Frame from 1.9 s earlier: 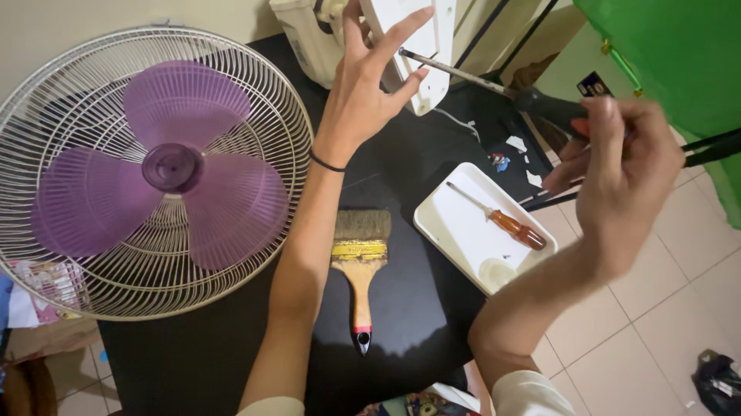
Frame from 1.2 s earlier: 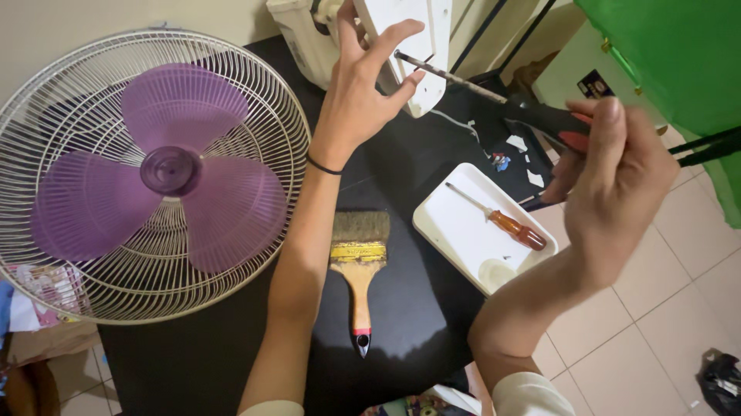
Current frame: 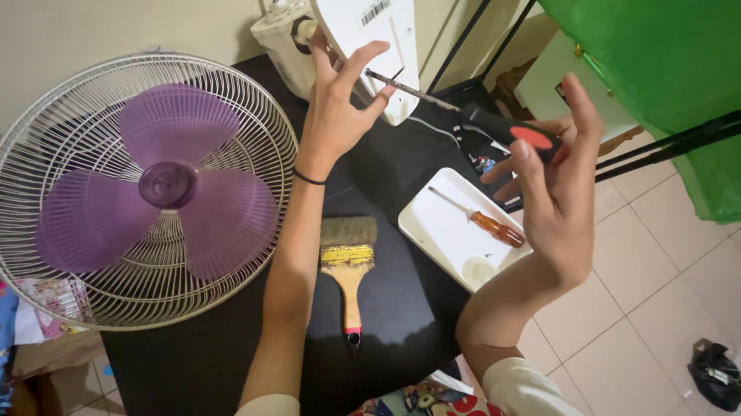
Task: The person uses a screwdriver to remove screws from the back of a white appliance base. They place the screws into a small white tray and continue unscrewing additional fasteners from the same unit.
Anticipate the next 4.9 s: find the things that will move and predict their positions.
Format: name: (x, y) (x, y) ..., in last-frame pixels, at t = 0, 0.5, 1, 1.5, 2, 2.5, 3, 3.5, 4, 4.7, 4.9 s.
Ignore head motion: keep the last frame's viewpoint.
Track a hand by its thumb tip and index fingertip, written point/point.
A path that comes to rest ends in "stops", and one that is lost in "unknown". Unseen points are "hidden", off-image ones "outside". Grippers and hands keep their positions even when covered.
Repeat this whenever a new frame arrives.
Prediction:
black and red long screwdriver: (477, 116) (469, 104) (457, 110) (468, 105) (455, 109) (457, 108) (467, 123) (459, 129) (455, 129) (464, 128) (454, 130)
white fan base with motor: (368, 46) (363, 44) (349, 34) (357, 38) (352, 33) (357, 40) (370, 49) (374, 50) stops
left hand: (392, 89)/(387, 45) (385, 85)/(375, 39) (371, 80)/(358, 32) (378, 82)/(367, 36) (376, 82)/(366, 36) (378, 87)/(368, 41) (389, 96)/(384, 54) (391, 99)/(387, 55) (391, 102)/(388, 59) (389, 101)/(386, 60) (388, 105)/(385, 65)
right hand: (525, 139)/(568, 83) (512, 140)/(530, 102) (496, 133)/(531, 95) (525, 105)/(525, 99) (497, 143)/(513, 95) (503, 143)/(518, 120) (530, 126)/(524, 126) (492, 166)/(518, 145) (490, 174)/(514, 147) (489, 162)/(512, 136) (485, 156)/(506, 138)

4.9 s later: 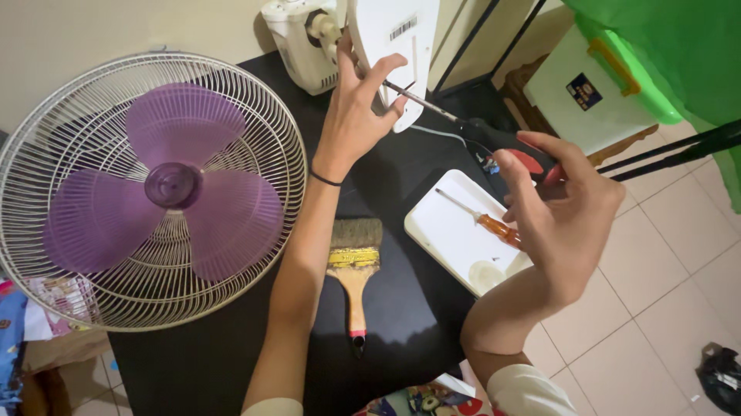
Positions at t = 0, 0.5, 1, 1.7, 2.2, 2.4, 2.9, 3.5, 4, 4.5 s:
black and red long screwdriver: (472, 128) (470, 128) (482, 131) (462, 129) (455, 136) (453, 135) (455, 147) (444, 159) (506, 181) (530, 227)
white fan base with motor: (394, 51) (393, 53) (393, 55) (383, 62) (389, 70) (389, 76) (395, 82) (380, 101) (379, 107) (378, 150)
left hand: (403, 102)/(403, 61) (408, 107)/(401, 55) (407, 106)/(399, 54) (403, 105)/(394, 50) (399, 100)/(385, 54) (400, 103)/(386, 52) (399, 122)/(388, 53) (399, 124)/(348, 83) (393, 123)/(378, 90) (379, 150)/(377, 137)
right hand: (504, 155)/(526, 137) (500, 157)/(513, 134) (496, 166)/(529, 130) (477, 155)/(481, 135) (457, 154)/(473, 123) (467, 161)/(464, 135) (460, 173)/(466, 146) (445, 172)/(456, 148) (514, 218)/(513, 185) (538, 252)/(543, 240)

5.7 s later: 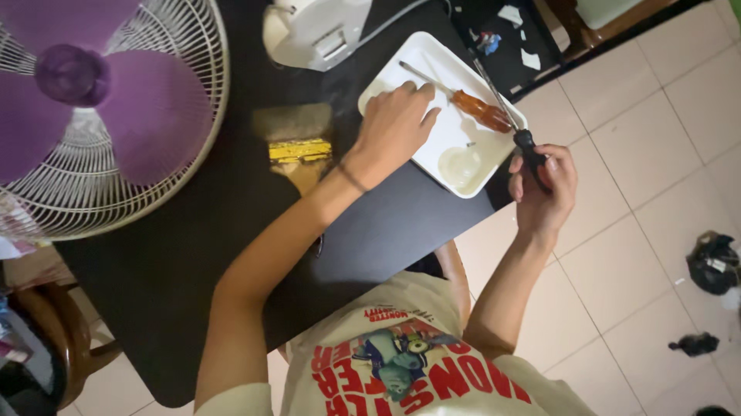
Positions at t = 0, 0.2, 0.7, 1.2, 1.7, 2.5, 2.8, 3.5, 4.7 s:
black and red long screwdriver: (524, 141) (529, 153) (534, 154) (499, 161) (492, 160) (496, 166) (506, 155) (425, 81) (386, 60)
white fan base with motor: (315, 29) (315, 29) (315, 29) (315, 29) (315, 29) (315, 29) (315, 29) outside outside
small metal screw: hidden hidden hidden hidden (403, 88) (411, 107) (428, 75) outside outside
left hand: (434, 116)/(425, 101) (462, 108)/(441, 101) (450, 101)/(445, 100) (409, 96)/(413, 77) (400, 97)/(407, 83) (404, 115)/(430, 84) (374, 68)/(361, 61) outside outside
right hand: (554, 162)/(539, 151) (560, 176)/(546, 164) (563, 177)/(549, 166) (534, 182)/(518, 171) (527, 174)/(508, 167) (525, 181)/(510, 161) (536, 172)/(519, 154) (454, 108)/(443, 85) (398, 87)/(396, 65)

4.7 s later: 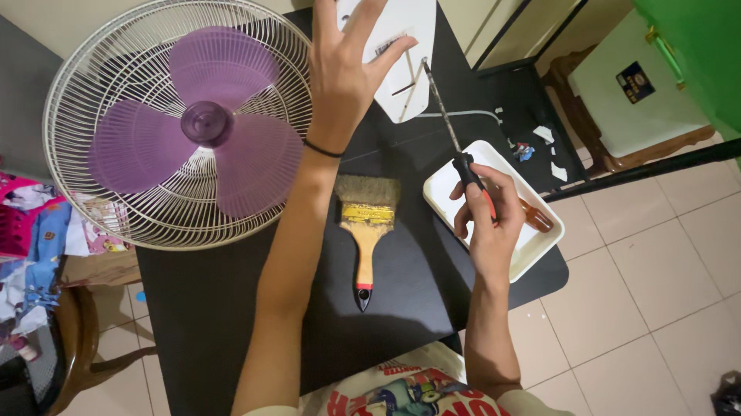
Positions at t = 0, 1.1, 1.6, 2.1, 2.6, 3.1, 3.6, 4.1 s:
black and red long screwdriver: (464, 164) (475, 154) (492, 140) (502, 136) (497, 145) (499, 139) stops
left hand: (413, 37)/outside (429, 70)/(380, 28) (430, 72)/(400, 31) (429, 70)/(388, 30) (428, 69)/(391, 30) (426, 65)/(387, 29) stops
right hand: (472, 186)/(472, 169) (470, 179)/(487, 165) (497, 153)/(509, 151) (505, 168)/(526, 148) (508, 183)/(536, 158) (539, 165)/(540, 154) (530, 171)/(539, 151) (516, 183)/(542, 165)

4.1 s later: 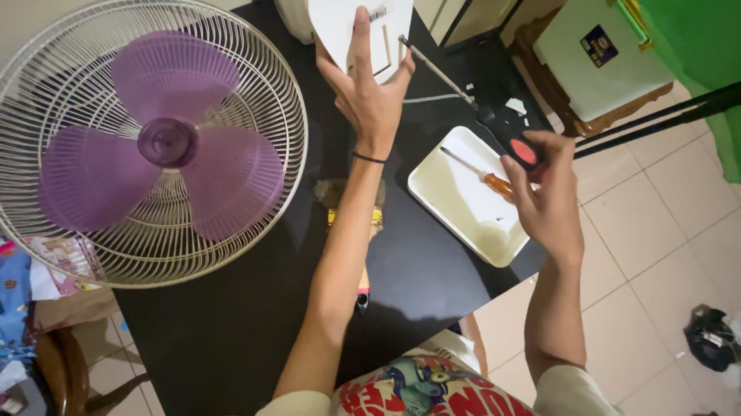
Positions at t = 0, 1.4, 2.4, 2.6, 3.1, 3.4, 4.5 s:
black and red long screwdriver: (485, 116) (496, 127) (491, 121) (490, 117) (484, 124) (487, 124) (495, 121)
white fan base with motor: (361, 25) (396, 36) (386, 36) (382, 35) (379, 34) (381, 28) (387, 16)
small metal screw: (402, 39) (425, 55) (419, 51) (418, 48) (415, 48) (416, 46) (422, 48)
left hand: (406, 54)/(363, 18) (422, 59)/(399, 27) (419, 60)/(392, 28) (416, 59)/(388, 26) (416, 59)/(385, 24) (417, 58)/(384, 23) (420, 60)/(389, 19)
right hand: (511, 160)/(534, 139) (525, 157)/(536, 146) (520, 164)/(550, 140) (532, 149)/(548, 130) (507, 166)/(532, 145) (522, 150)/(537, 132) (509, 156)/(523, 142)

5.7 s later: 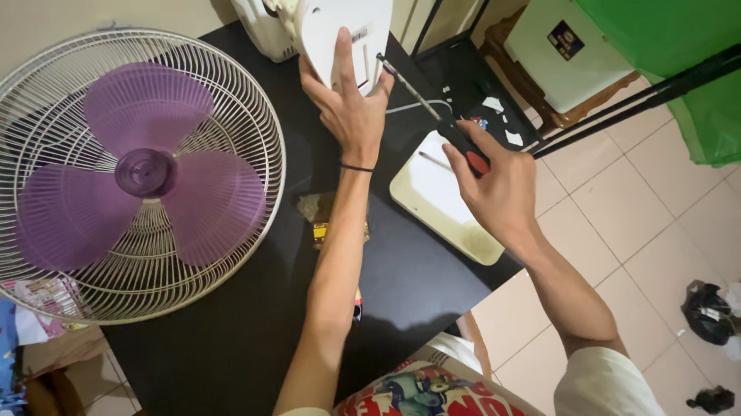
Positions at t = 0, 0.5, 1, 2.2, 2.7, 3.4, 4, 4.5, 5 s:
black and red long screwdriver: (449, 128) (456, 119) (456, 122) (458, 156) (518, 176) (591, 225) (601, 223) (558, 209) (551, 203)
white fan base with motor: (344, 35) (347, 36) (347, 37) (374, 89) (386, 111) (394, 123) stops
small metal screw: hidden hidden (485, 217) (485, 217) (485, 217) hidden hidden (461, 168) (457, 163)
left hand: (381, 71)/(342, 36) (379, 70)/(343, 39) (381, 71)/(344, 37) (367, 124)/(374, 92) (375, 156)/(388, 112) (491, 212)/(484, 199) (478, 188)/(473, 187) (446, 158)/(458, 158) (443, 157)/(454, 153)
right hand: (447, 148)/(461, 121) (457, 136)/(468, 109) (451, 136)/(461, 111) (453, 166)/(459, 145) (514, 218)/(526, 184) (634, 223)/(607, 226) (649, 224)/(617, 227) (605, 215)/(577, 211) (594, 208)/(568, 205)

